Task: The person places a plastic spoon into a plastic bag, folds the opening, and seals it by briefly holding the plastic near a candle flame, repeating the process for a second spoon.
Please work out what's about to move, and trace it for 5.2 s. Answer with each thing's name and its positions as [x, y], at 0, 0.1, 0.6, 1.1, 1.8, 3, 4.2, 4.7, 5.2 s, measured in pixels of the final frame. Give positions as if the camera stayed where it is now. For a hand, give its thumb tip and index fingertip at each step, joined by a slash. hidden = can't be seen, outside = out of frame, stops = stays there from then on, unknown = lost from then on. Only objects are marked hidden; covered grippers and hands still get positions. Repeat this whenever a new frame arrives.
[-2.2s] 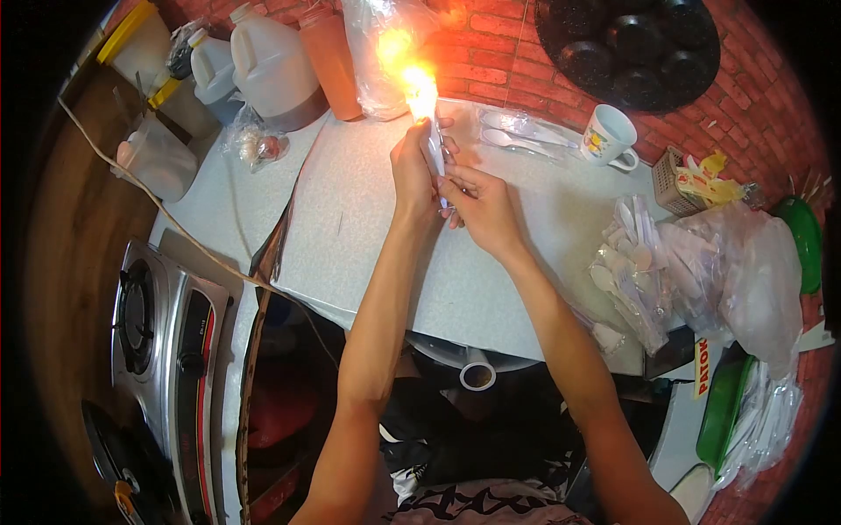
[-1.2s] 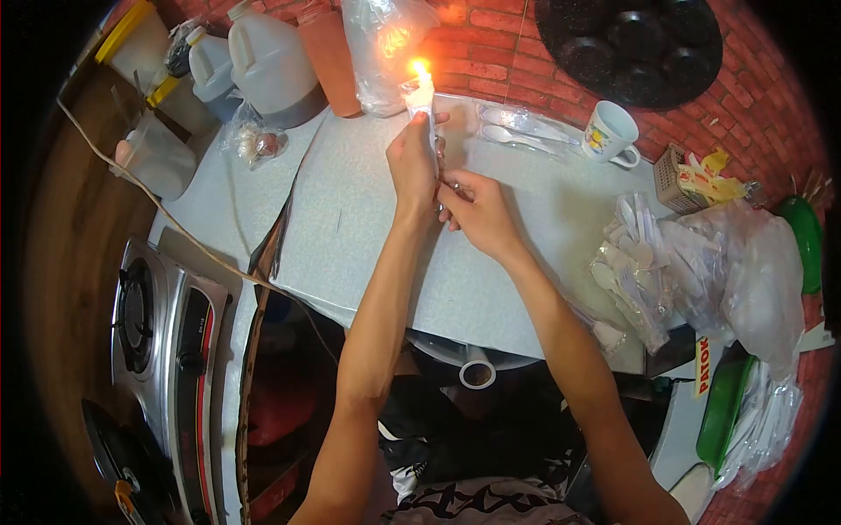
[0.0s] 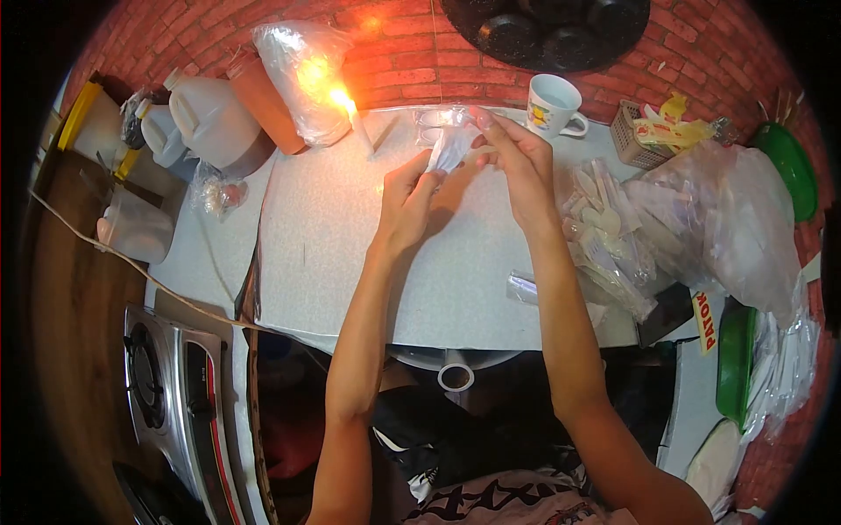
white plastic spoon in clear bag: [445, 150] [447, 150] [451, 152] [456, 159] [462, 167] [481, 93] hidden hidden hidden
white plastic spoon in clear bag: [530, 289] [530, 289] [530, 289] [530, 289] [530, 289] [530, 289] [548, 318] [485, 268] [452, 232]
left hand: [436, 174]/[451, 165] [437, 174]/[451, 165] [436, 177]/[445, 177] [438, 180]/[452, 178] [443, 185]/[456, 184] [438, 187]/[437, 179] [489, 233]/[495, 230] [495, 228]/[506, 221] [469, 202]/[475, 189]
right hand: [485, 121]/[468, 117] [482, 125]/[469, 120] [491, 117]/[479, 112] [472, 132]/[468, 120] [481, 130]/[469, 128] [477, 118]/[482, 111] [594, 331]/[598, 301] [531, 219]/[526, 220] [507, 161]/[497, 174]

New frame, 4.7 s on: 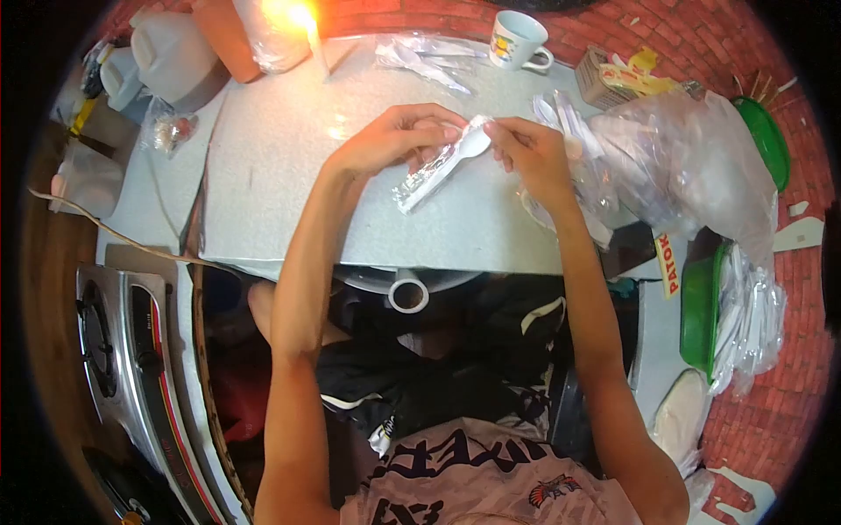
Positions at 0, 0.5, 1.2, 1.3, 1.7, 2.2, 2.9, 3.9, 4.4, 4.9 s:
white plastic spoon in clear bag: [442, 164] [407, 146] [405, 116] [403, 114] [397, 116] [399, 115] [399, 114] [408, 106] [395, 88] [365, 77]
left hand: [452, 135]/[464, 133] [426, 114]/[433, 104] [409, 90]/[406, 80] [405, 88]/[407, 85] [392, 88]/[399, 82] [396, 88]/[401, 95] [393, 89]/[398, 95] [395, 69]/[405, 66] [368, 53]/[376, 36] [329, 51]/[334, 28]
right hand: [491, 131]/[485, 135] [468, 77]/[456, 92] [425, 131]/[428, 120] [425, 133]/[430, 125] [426, 149]/[432, 141] [419, 142]/[422, 134] [416, 142]/[425, 139] [441, 109]/[439, 114] [448, 116]/[450, 128] [473, 93]/[465, 103]

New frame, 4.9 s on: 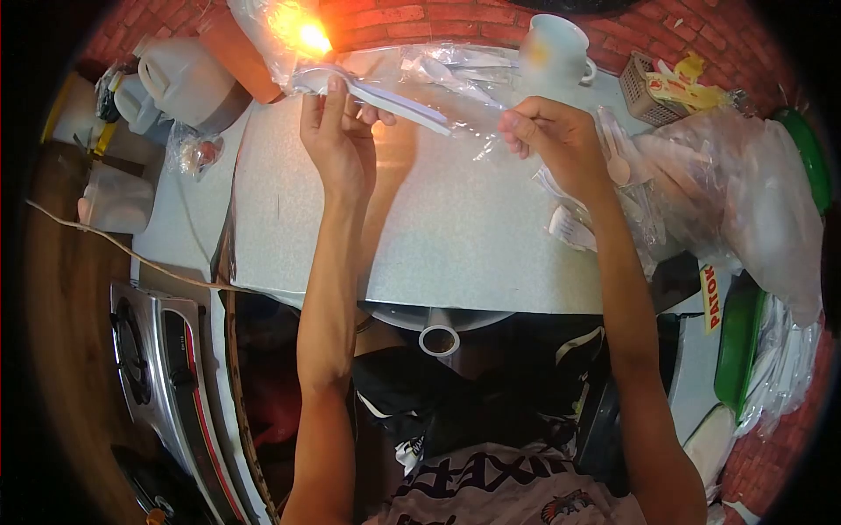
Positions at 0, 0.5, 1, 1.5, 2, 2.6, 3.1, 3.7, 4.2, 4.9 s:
white plastic spoon in clear bag: [388, 101] [391, 102] [444, 96] [499, 215] [484, 225] stops
left hand: [337, 81]/[343, 51] [342, 81]/[346, 55] [377, 89]/[395, 77] [455, 156]/[455, 173] [461, 146]/[463, 137] [457, 171]/[465, 162] [447, 170]/[458, 163] [469, 184]/[475, 165] [474, 173]/[476, 156] [469, 175]/[482, 148]
right hand: [508, 120]/[500, 131] [493, 135]/[484, 140] [547, 90]/[534, 93] [516, 126]/[510, 131] [494, 146]/[489, 134] [506, 172]/[497, 168] [502, 181]/[490, 175] [499, 169]/[487, 157] [501, 163]/[496, 153] [509, 156]/[504, 146]

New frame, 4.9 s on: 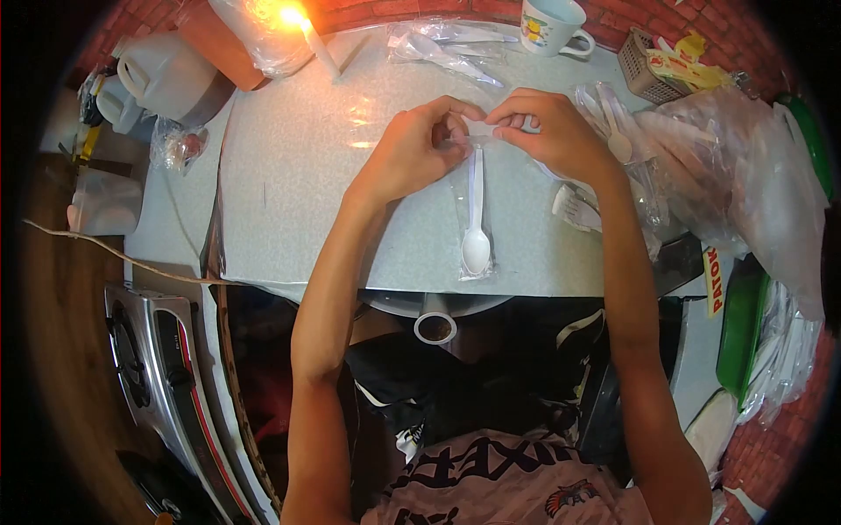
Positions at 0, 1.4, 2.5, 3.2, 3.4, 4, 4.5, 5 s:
white plastic spoon in clear bag: [476, 207] [473, 185] [487, 160] [481, 163] [479, 166] [475, 167] [474, 176] [414, 129]
left hand: [462, 153]/[475, 124] [448, 117]/[449, 81] [430, 82]/[433, 71] [429, 91]/[451, 86] [439, 88]/[454, 88] [446, 87]/[451, 88] [451, 97]/[457, 96] [374, 63]/[385, 64]
right hand: [504, 132]/[498, 122] [470, 112]/[465, 100] [504, 82]/[493, 82] [495, 88]/[485, 86] [491, 90]/[480, 88] [490, 90]/[473, 90] [480, 87]/[468, 87] [442, 80]/[433, 84]

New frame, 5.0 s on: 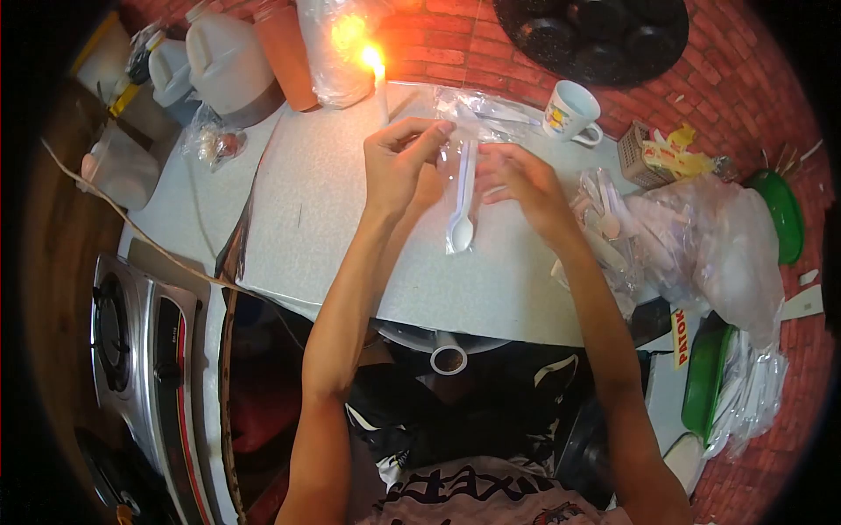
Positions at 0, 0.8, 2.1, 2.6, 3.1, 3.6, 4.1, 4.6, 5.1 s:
white plastic spoon in clear bag: [463, 192] [386, 160] [411, 130] [407, 128] [398, 128] [389, 125] [386, 126] [357, 128] [471, 160]
left hand: [444, 128]/[450, 131] [344, 102]/[355, 100] [400, 113]/[428, 122] [393, 111]/[426, 122] [381, 113]/[413, 121] [371, 114]/[406, 122] [366, 116]/[400, 121] [339, 115]/[371, 116] [458, 146]/[467, 174]
right hand: [493, 157]/[481, 157] [404, 158]/[380, 156] [415, 152]/[410, 142] [409, 151]/[406, 137] [404, 156]/[398, 141] [396, 157]/[395, 138] [393, 157]/[387, 139] [397, 151]/[389, 145] [562, 103]/[528, 100]

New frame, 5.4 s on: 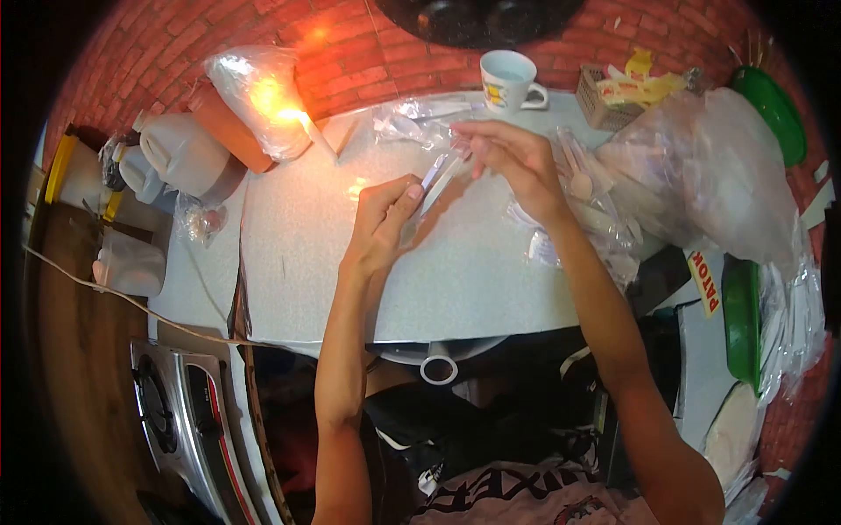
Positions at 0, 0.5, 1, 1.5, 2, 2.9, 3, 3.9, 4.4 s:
white plastic spoon in clear bag: [432, 184] [442, 189] [443, 187] [445, 188] [440, 183] [431, 181] [432, 181] [405, 122] [486, 176]
left hand: [420, 184]/[419, 211] [428, 191]/[420, 216] [430, 192]/[421, 214] [435, 195]/[429, 215] [425, 190]/[423, 211] [414, 183]/[415, 209] [416, 184]/[415, 209] [402, 135]/[401, 123] [494, 178]/[509, 145]
right hand: [476, 143]/[457, 134] [464, 153]/[453, 129] [466, 148]/[456, 131] [468, 146]/[457, 136] [472, 135]/[463, 126] [470, 140]/[464, 121] [472, 137]/[465, 123] [478, 131]/[466, 139] [414, 240]/[438, 237]

